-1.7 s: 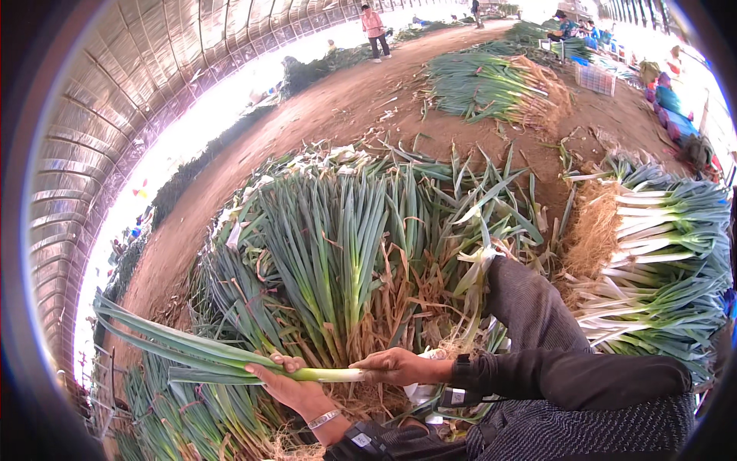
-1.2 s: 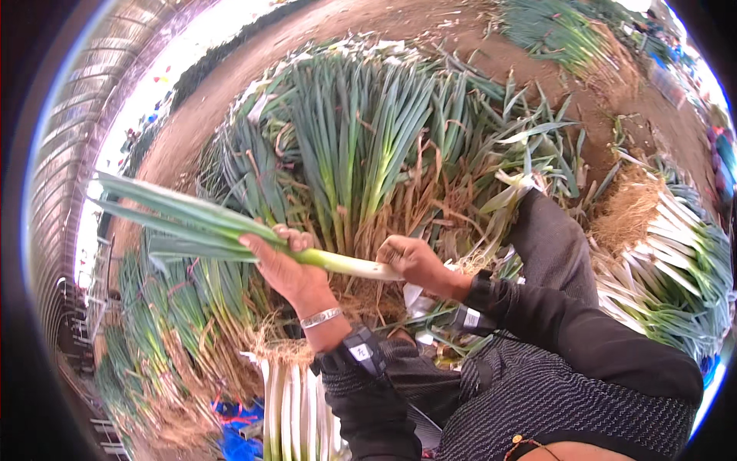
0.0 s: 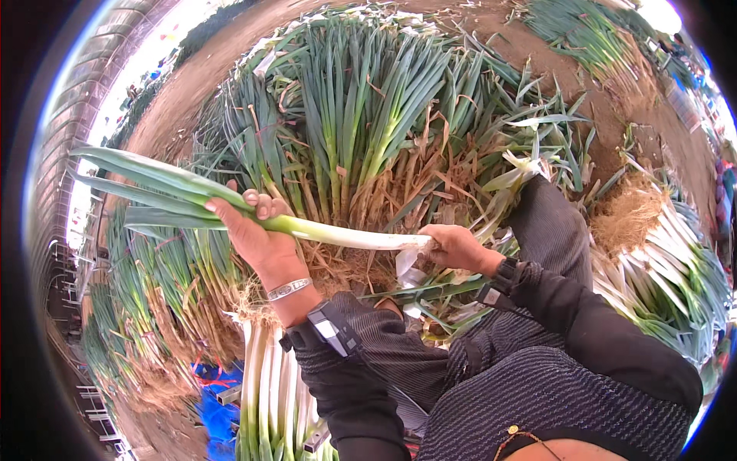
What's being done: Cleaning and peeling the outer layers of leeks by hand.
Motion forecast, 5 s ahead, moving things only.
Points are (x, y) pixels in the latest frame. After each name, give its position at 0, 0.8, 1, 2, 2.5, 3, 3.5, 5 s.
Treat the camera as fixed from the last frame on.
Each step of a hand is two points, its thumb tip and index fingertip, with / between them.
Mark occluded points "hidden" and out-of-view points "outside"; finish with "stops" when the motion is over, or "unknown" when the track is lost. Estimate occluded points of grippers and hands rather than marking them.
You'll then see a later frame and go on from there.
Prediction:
long leek with white stalk and green leaves: (276, 224) (275, 233) (275, 232) (270, 237) (256, 245) (279, 233) (283, 229) (280, 208)
left hand: (204, 209)/(232, 184) (204, 223)/(231, 214) (207, 222)/(236, 213) (203, 230)/(226, 221) (187, 244)/(207, 237) (224, 222)/(244, 218) (251, 200)/(277, 210) (244, 191)/(268, 183)
right hand: (418, 254)/(423, 241) (411, 238)/(408, 229) (412, 229)/(414, 227) (440, 205)/(436, 212) (475, 174)/(470, 162) (325, 239)/(316, 190) (332, 235)/(324, 210) (419, 235)/(416, 231)

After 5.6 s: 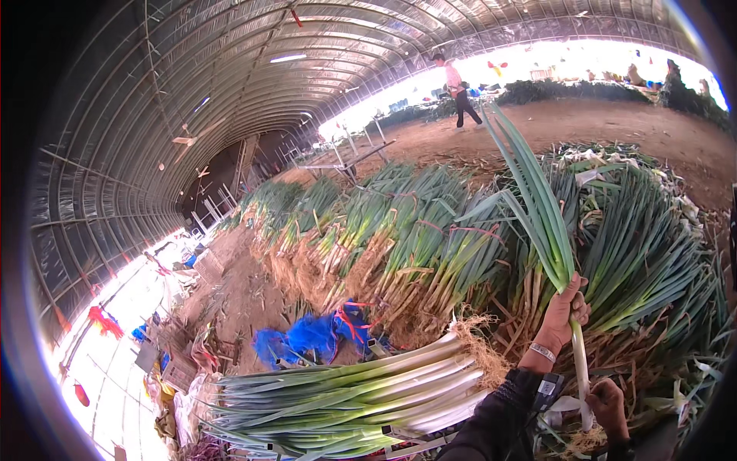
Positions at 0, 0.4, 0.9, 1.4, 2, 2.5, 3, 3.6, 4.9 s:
long leek with white stalk and green leaves: (570, 300) (565, 303) (565, 298) (564, 301) (562, 301) (562, 298) (551, 307) (552, 302) (557, 308)
left hand: (573, 274)/(584, 283) (568, 275)/(579, 283) (569, 274)/(580, 283) (569, 276)/(579, 285) (565, 274)/(576, 283) (564, 274)/(574, 284) (555, 277)/(564, 287) (550, 265)/(560, 277) (549, 265)/(556, 274)
right hand: (587, 400)/(594, 394) (588, 396)/(596, 388) (584, 397)/(593, 390) (583, 401)/(593, 390) (585, 395)/(592, 390) (584, 394)/(592, 390) (584, 393)/(590, 388) (593, 395)/(600, 392) (619, 382)/(624, 381)

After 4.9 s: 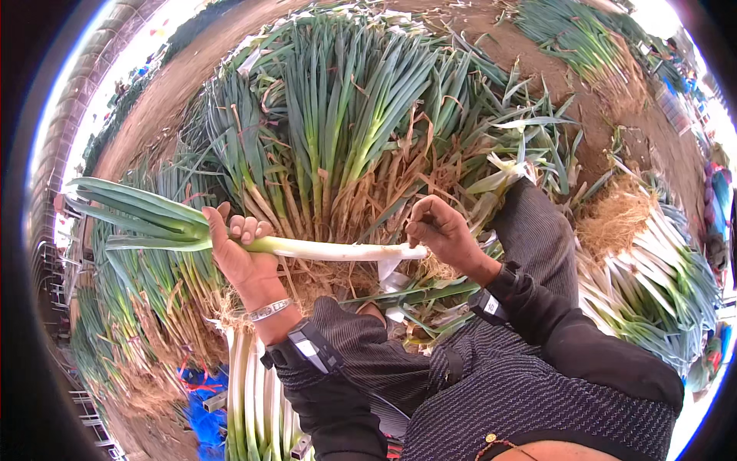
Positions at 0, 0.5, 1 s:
left hand: (201, 211)/(223, 205) (204, 211)/(224, 201) (191, 223)/(212, 205)
right hand: (409, 228)/(414, 223) (392, 245)/(392, 234) (445, 210)/(448, 209)

